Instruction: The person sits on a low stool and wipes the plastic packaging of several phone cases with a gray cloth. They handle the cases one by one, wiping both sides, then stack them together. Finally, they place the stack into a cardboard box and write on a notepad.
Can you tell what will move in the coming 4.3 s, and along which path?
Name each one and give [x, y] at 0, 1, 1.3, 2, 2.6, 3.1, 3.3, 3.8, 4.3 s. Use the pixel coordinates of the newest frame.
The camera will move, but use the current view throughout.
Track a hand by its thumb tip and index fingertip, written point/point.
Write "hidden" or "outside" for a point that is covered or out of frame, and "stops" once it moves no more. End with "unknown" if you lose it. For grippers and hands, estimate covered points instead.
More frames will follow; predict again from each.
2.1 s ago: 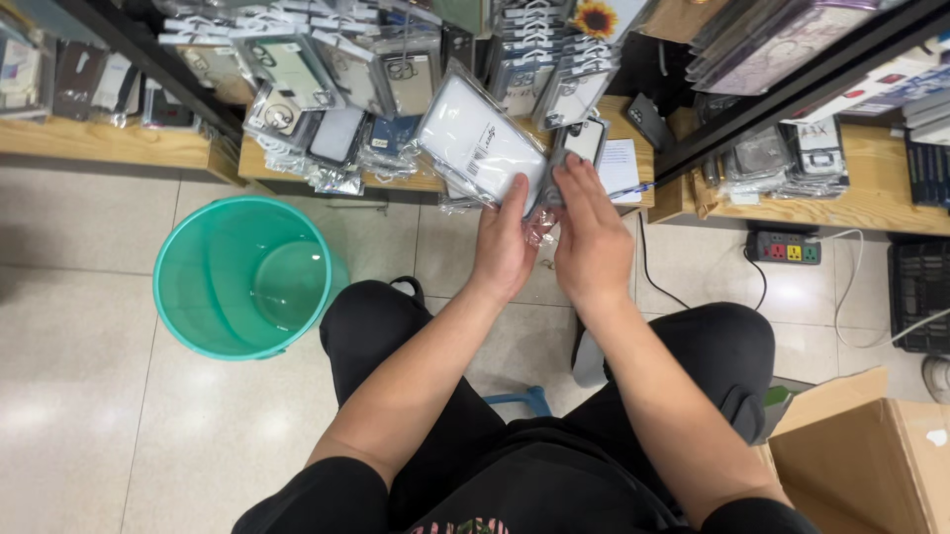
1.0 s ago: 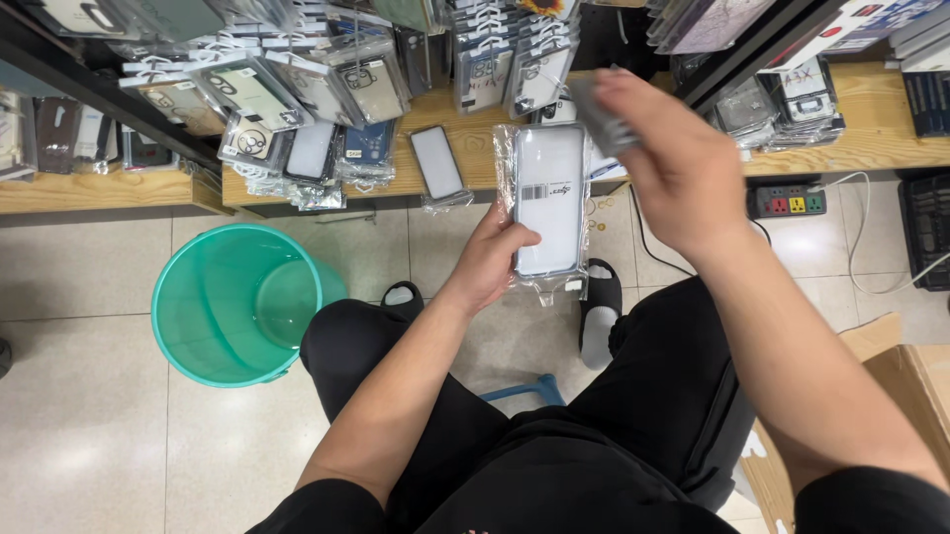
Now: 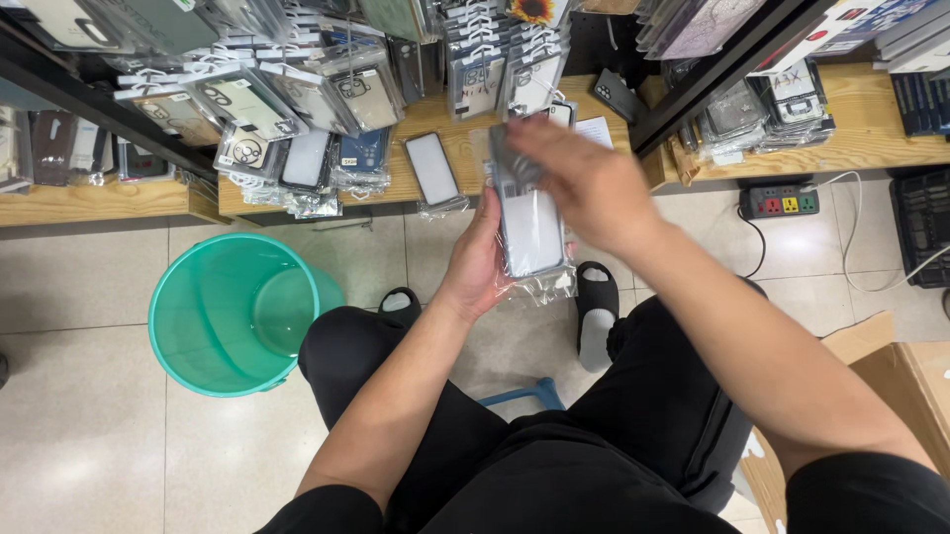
light blue phone case in clear plastic bag: [528, 212] [488, 202] [508, 196] [488, 221] [490, 232] [476, 235] [483, 224] [566, 308] [558, 293]
folded gray cloth: [514, 157] [480, 195] [519, 299] [465, 243] [514, 168] [477, 355] [533, 372] [635, 282] [590, 293]
left hand: [496, 195]/[529, 177] [430, 186]/[491, 170] [447, 184]/[520, 176] [483, 209]/[520, 230] [476, 197]/[506, 219] [457, 207]/[490, 223] [454, 195]/[512, 180] [589, 294]/[590, 301] [576, 314]/[574, 281]
right hand: [531, 181]/[510, 151] [495, 217]/[470, 204] [535, 319]/[508, 300] [491, 268]/[459, 259] [532, 195]/[519, 151] [487, 379]/[461, 363] [545, 386]/[526, 358] [647, 290]/[651, 261] [597, 318]/[581, 291]

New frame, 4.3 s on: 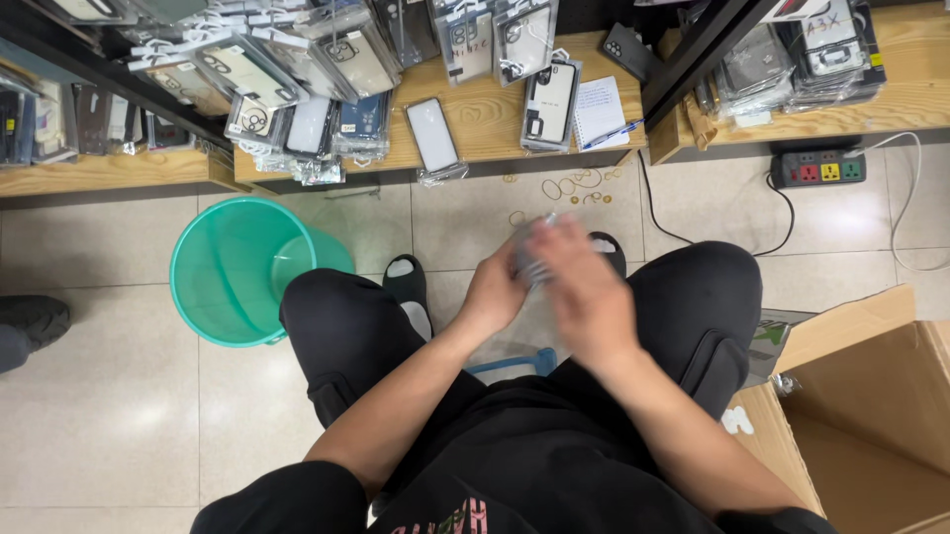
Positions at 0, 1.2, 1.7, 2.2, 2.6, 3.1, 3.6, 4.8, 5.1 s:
light blue phone case in clear plastic bag: [524, 255] [518, 276] [501, 277] [469, 253] [496, 243] [480, 266] [489, 258] [474, 265] [449, 248]
folded gray cloth: [540, 252] [565, 212] [529, 224] [549, 280] [614, 258] [502, 215] [503, 222] [456, 256] [491, 372]
left hand: [539, 277]/[542, 243] [505, 258]/[501, 242] [487, 234]/[488, 231] [449, 210]/[453, 211] [462, 213]/[467, 215] [470, 211]/[472, 224] [440, 200]/[477, 182] [455, 221]/[475, 224] [417, 206]/[446, 216]
right hand: [550, 279]/[529, 249] [570, 228]/[561, 201] [543, 245]/[525, 220] [564, 302]/[553, 265] [633, 262]/[608, 237] [516, 233]/[495, 214] [507, 237]/[496, 209] [481, 276]/[449, 266] [508, 376]/[480, 364]

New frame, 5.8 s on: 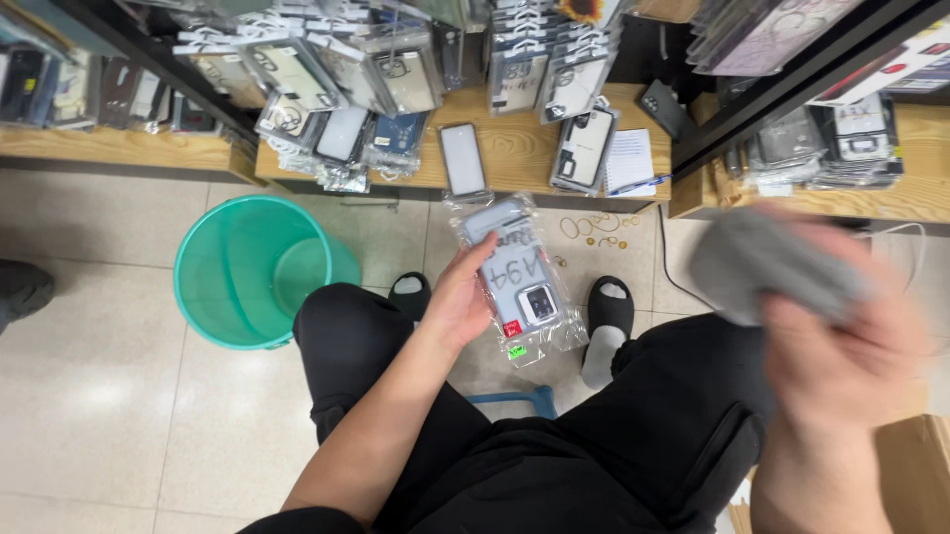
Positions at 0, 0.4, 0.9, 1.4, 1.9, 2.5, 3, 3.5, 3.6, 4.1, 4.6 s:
light blue phone case in clear plastic bag: [515, 268] [500, 246] [442, 207] [439, 215] [454, 209] [443, 198] [415, 202] [440, 198] [432, 199] [451, 194] [474, 196]
folded gray cloth: [772, 267] [646, 263] [651, 263] [627, 266] [563, 238] [584, 224] [484, 291] [515, 209] [514, 221] [520, 312] [544, 213]
left hand: [499, 245]/[509, 235] [491, 250]/[507, 219] [485, 254]/[475, 206] [485, 253]/[481, 220] [501, 249]/[496, 216] [502, 240]/[504, 212] [461, 208]/[474, 197] [490, 234]/[502, 219] [480, 237]/[495, 225] [481, 223]/[509, 202] [508, 231]/[507, 215]
right hand: [782, 310]/[812, 240] [681, 271]/[665, 244] [689, 258]/[635, 253] [650, 276]/[645, 249] [551, 261]/[563, 223] [571, 244]/[594, 206] [493, 317]/[473, 283] [517, 240]/[517, 203] [508, 250]/[509, 220] [530, 323]/[519, 290] [544, 243]/[549, 205]

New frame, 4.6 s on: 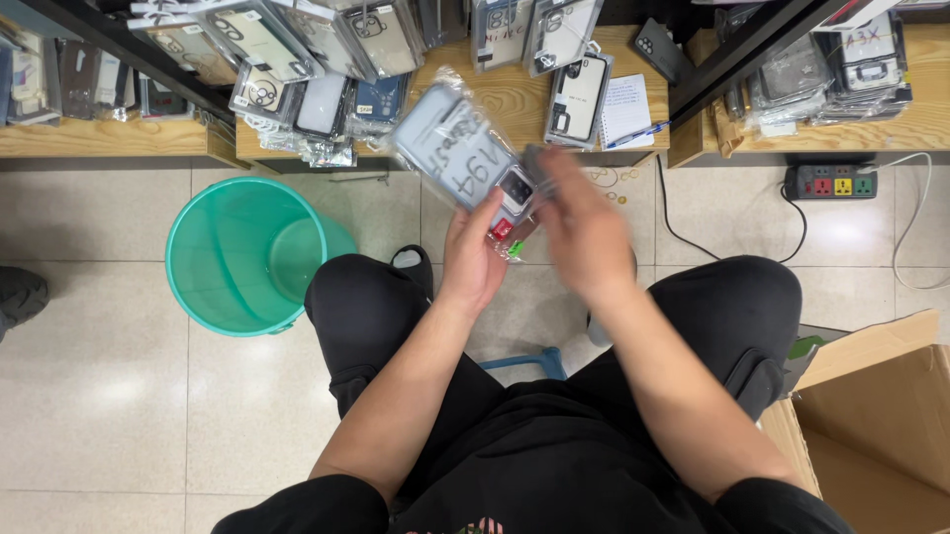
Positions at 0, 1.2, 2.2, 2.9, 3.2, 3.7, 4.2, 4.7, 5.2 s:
light blue phone case in clear plastic bag: [465, 159] [473, 177] [503, 184] [512, 206] [527, 229] [530, 259] [516, 223] [535, 223] [508, 211]
folded gray cloth: [540, 171] [594, 190] [560, 179] [531, 327] [589, 192] [520, 179] [509, 273] [554, 242] [485, 246]
left hand: [503, 193]/[501, 176] [520, 215]/[506, 174] [470, 187]/[507, 168] [485, 199]/[522, 185] [498, 210]/[549, 210] [511, 218]/[559, 222] [457, 206]/[524, 194] [496, 205]/[539, 200] [479, 201]/[538, 198]
right hand: [542, 202]/[544, 162] [588, 214]/[608, 169] [566, 212]/[563, 164] [543, 344]/[513, 314] [601, 215]/[595, 166] [530, 228]/[508, 203] [519, 313]/[500, 294] [565, 273]/[542, 223] [526, 284]/[477, 264]

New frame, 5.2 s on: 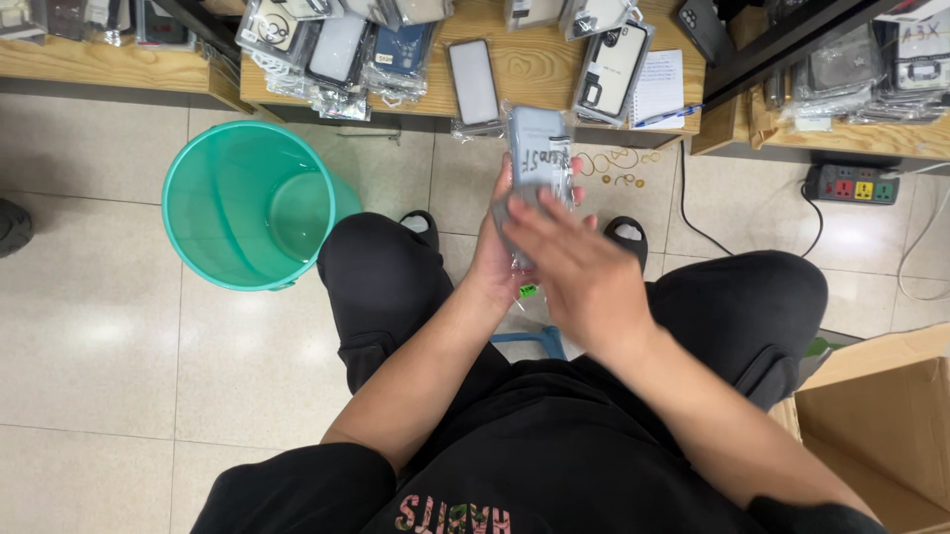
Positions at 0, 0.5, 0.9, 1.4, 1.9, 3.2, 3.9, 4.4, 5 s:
light blue phone case in clear plastic bag: [540, 181] [541, 174] [545, 184] [556, 187] [575, 186] [550, 155] [530, 193] [546, 229] [526, 235]
folded gray cloth: [520, 217] [593, 292] [629, 218] [618, 152] [555, 209] [527, 203] [564, 167] [665, 151] [567, 211]
left hand: [510, 168]/[573, 170] [521, 163]/[542, 155] [537, 186]/[549, 168] [539, 191]/[556, 165] [589, 240]/[594, 196] [551, 215]/[564, 190] [536, 217]/[550, 181] [554, 193]/[554, 193] [529, 175]/[532, 194]
right hand: [558, 261]/[510, 235] [630, 289]/[614, 259] [638, 249]/[636, 194] [620, 177]/[619, 136] [568, 237]/[551, 211] [556, 212]/[519, 203] [589, 189]/[555, 174] [682, 162]/[695, 123] [590, 233]/[559, 210]

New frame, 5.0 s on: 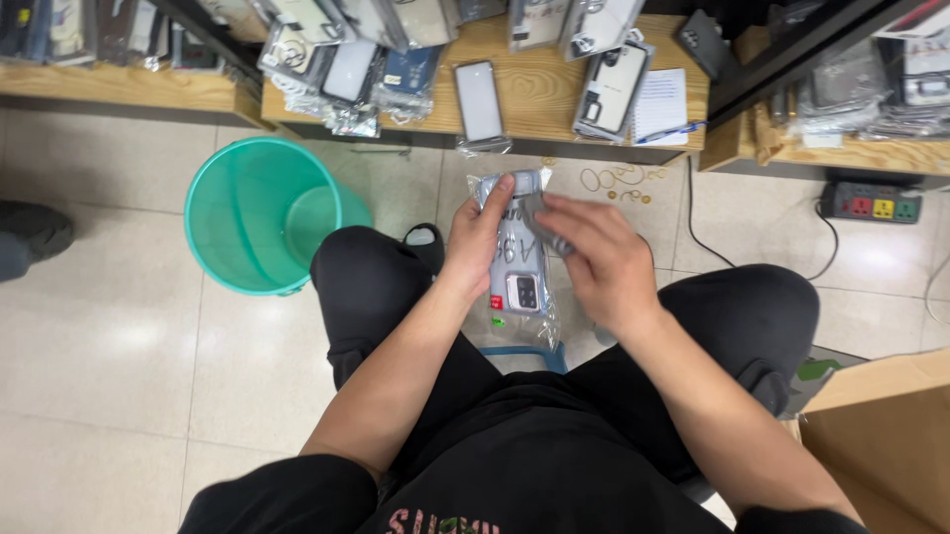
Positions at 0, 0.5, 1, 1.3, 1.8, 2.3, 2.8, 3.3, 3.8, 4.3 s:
light blue phone case in clear plastic bag: [515, 246] [502, 224] [509, 246] [485, 204] [501, 156] [443, 124] [448, 147] [413, 137] [429, 130] [462, 127]
folded gray cloth: [546, 223] [579, 352] [513, 212] [542, 330] [614, 235] [612, 230] [615, 208] [486, 271] [506, 180] [510, 314]
left hand: [517, 189]/[522, 207] [490, 170]/[504, 195] [516, 174]/[529, 188] [455, 156]/[473, 171] [490, 178]/[480, 146] [448, 190]/[440, 134] [495, 187]/[489, 147] [435, 165]/[442, 132] [458, 169]/[458, 143] [456, 157]/[487, 128]
right hand: [571, 244]/[537, 221] [612, 353]/[560, 347] [545, 244]/[504, 233] [578, 336]/[536, 326] [632, 242]/[638, 214] [631, 236]/[636, 217] [602, 235]/[642, 184] [498, 308]/[482, 262] [517, 226]/[520, 178] [528, 333]/[505, 290]

